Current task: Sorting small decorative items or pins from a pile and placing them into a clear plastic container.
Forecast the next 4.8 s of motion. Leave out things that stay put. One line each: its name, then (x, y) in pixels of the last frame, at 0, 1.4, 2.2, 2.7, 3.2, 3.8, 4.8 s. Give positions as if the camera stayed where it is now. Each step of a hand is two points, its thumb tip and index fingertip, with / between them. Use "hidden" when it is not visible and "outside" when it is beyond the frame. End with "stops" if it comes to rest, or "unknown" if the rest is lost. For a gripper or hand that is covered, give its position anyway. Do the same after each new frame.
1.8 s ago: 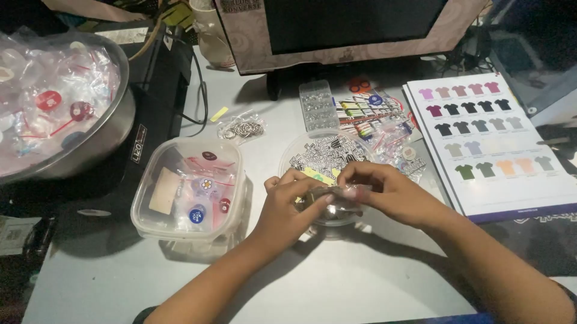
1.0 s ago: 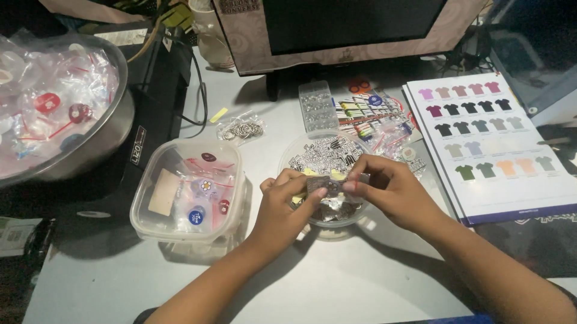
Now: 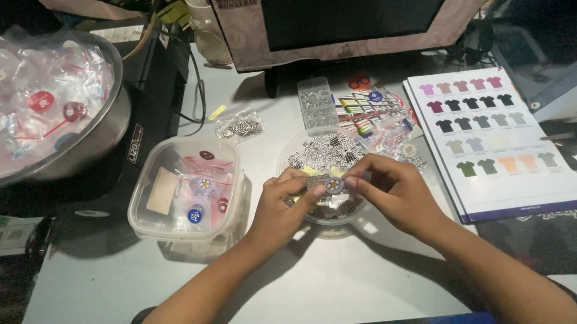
small zip bag with purple flower pin: (332, 185) (330, 180) (332, 178) (329, 178) (322, 184) (313, 185) (316, 186)
left hand: (324, 188)/(316, 202) (317, 189)/(310, 173) (314, 183)/(313, 175) (335, 202)/(313, 147) (335, 202)/(329, 171) (326, 196)/(318, 172) (327, 196)/(319, 169)
right hand: (346, 184)/(345, 181) (344, 188)/(349, 186) (344, 180)/(342, 175) (342, 184)/(343, 178) (348, 179)/(341, 169) (351, 186)/(352, 173) (345, 184)/(346, 168)

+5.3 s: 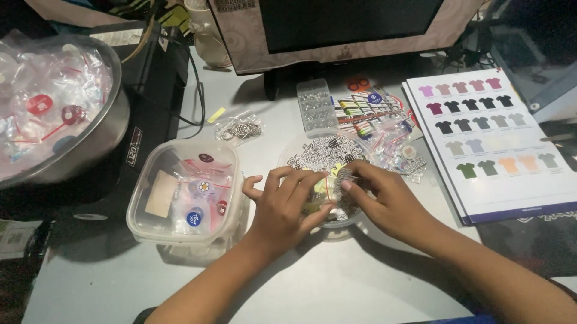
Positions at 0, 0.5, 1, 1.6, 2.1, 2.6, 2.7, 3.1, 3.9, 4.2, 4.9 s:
small zip bag with purple flower pin: (319, 190) (320, 191) (324, 195) (326, 197) (330, 199) (321, 183) (323, 183) (317, 185) (320, 189) (322, 192) (326, 196)
black-and-white logo sticker: (347, 177) (352, 187) (354, 194) (352, 192) (353, 194) (356, 185) (355, 182) (354, 184) (350, 189) (347, 190) (346, 192)
left hand: (333, 204)/(326, 173) (330, 205)/(325, 174) (332, 206)/(330, 176) (331, 206)/(328, 177) (336, 212)/(332, 183) (330, 200)/(300, 148) (316, 187)/(294, 145) (323, 192)/(316, 171) (323, 196)/(316, 176) (328, 201)/(323, 178) (331, 204)/(327, 183)
right hand: (345, 183)/(338, 177) (340, 190)/(343, 187) (339, 198)/(341, 196) (342, 201)/(342, 194) (335, 200)/(336, 193) (340, 187)/(341, 185) (338, 189)/(340, 182) (340, 188)/(334, 183) (338, 198)/(336, 190) (338, 202)/(345, 198) (340, 205)/(349, 199)

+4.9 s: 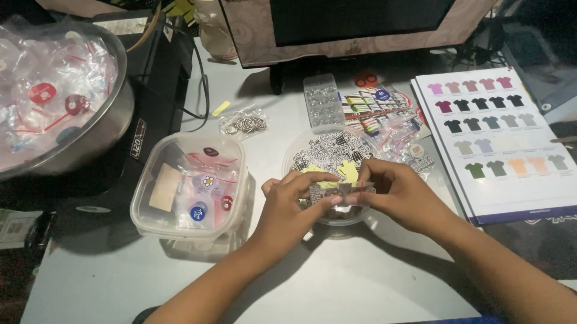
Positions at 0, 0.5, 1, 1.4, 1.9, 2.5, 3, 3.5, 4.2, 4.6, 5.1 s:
small zip bag with purple flower pin: (334, 193) (337, 198) (333, 194) (330, 189) (340, 176) (340, 180) (338, 182) (341, 175) (336, 173) (344, 174) (339, 190)
black-and-white logo sticker: (354, 189) (349, 194) (341, 193) (337, 189) hidden hidden hidden hidden hidden hidden hidden
left hand: (339, 202)/(335, 179) (338, 205)/(335, 195) (336, 200)/(330, 191) (336, 197)/(325, 185) (326, 186)/(320, 181) (330, 195)/(319, 176) (320, 189)/(320, 178) (330, 188)/(317, 167) (314, 180)/(310, 173) (324, 184)/(317, 161) (333, 193)/(330, 193)
right hand: (347, 202)/(357, 196) (352, 209)/(354, 200) (347, 202)/(354, 198) (352, 191)/(350, 189) (358, 180)/(353, 175) (351, 192)/(350, 187) (346, 187)/(342, 184) (345, 186)/(351, 186) (364, 165)/(352, 156) (360, 167)/(358, 158) (344, 200)/(343, 179)

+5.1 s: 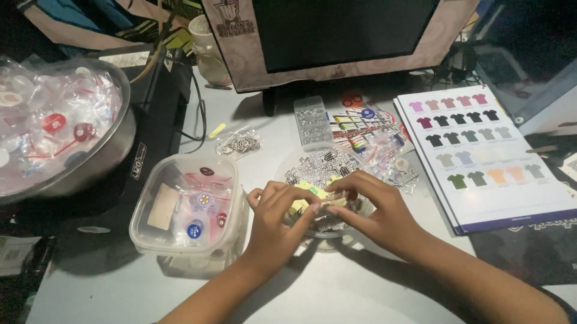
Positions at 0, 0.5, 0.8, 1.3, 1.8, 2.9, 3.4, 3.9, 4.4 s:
small zip bag with purple flower pin: (325, 203) (323, 202) (348, 189) (390, 168) (401, 187) stops
small zip bag with dark purple round pin: hidden hidden hidden hidden hidden (206, 183) (220, 176) (318, 201) (315, 194)
left hand: (319, 206)/(316, 206) (316, 205)/(314, 203) (326, 219)/(322, 196) (325, 227)/(338, 224) (255, 195)/(251, 174) (184, 192)/(206, 183) (206, 169)/(213, 167) (313, 204)/(309, 199) (310, 211)/(296, 173)
right hand: (329, 212)/(327, 193) (335, 198)/(329, 197) (361, 175)/(357, 172) (406, 135)/(409, 128) (337, 231)/(336, 222) (332, 240)/(329, 239) (335, 232)/(333, 233) (329, 220)/(333, 190) (336, 198)/(333, 182)

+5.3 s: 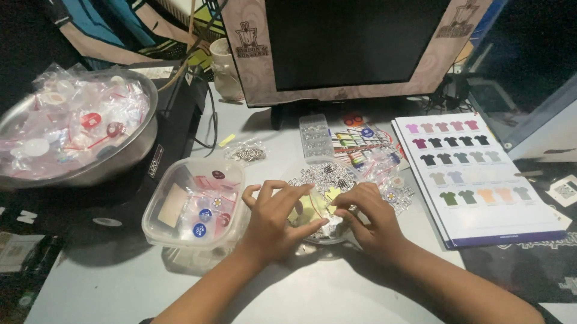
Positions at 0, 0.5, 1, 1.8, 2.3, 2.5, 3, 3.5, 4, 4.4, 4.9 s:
small zip bag with dark purple round pin: (312, 206) (311, 207) (313, 205) (307, 194) (309, 195) (309, 195) (306, 197) (307, 197) (314, 205) (322, 211) (327, 216)
left hand: (323, 222)/(311, 187) (326, 225)/(314, 195) (326, 217)/(314, 188) (315, 204)/(305, 184) (318, 208)/(306, 184) (319, 208)/(308, 185) (319, 209)/(307, 185) (318, 212)/(307, 184) (324, 219)/(319, 185) (330, 226)/(327, 193) (333, 230)/(330, 203)
right hand: (335, 210)/(334, 207) (321, 225)/(322, 208) (323, 219)/(326, 212) (323, 215)/(326, 211) (325, 222)/(328, 211) (328, 216)/(329, 203) (328, 216)/(331, 205) (334, 198)/(334, 195) (332, 207)/(334, 210) (333, 219)/(335, 219) (332, 221)/(342, 218)

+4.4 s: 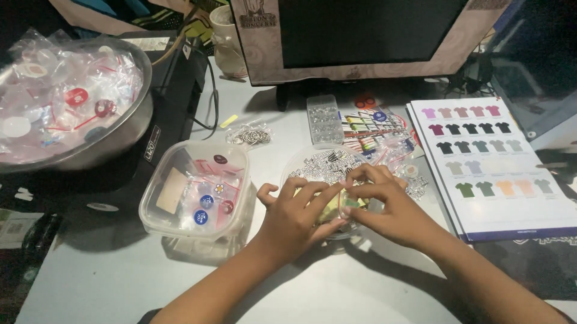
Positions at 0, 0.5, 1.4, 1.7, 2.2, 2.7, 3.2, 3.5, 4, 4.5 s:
small zip bag with dark purple round pin: (334, 203) (339, 208) (331, 201) (331, 204) (332, 206) (323, 196) (307, 182) (301, 184) (302, 180) (302, 179)
left hand: (343, 220)/(341, 185) (345, 223)/(343, 194) (344, 221)/(339, 178) (344, 222)/(340, 184) (344, 219)/(340, 185) (338, 211)/(331, 176) (323, 194)/(315, 166) (319, 195)/(311, 166) (316, 191)/(309, 163) (315, 192)/(308, 163)
right hand: (345, 211)/(347, 211) (343, 214)/(354, 211) (343, 204)/(344, 203) (337, 208)/(339, 194) (337, 204)/(347, 206) (353, 185)/(347, 192) (340, 200)/(347, 199) (331, 218)/(328, 201) (343, 189)/(331, 171) (337, 199)/(343, 196)

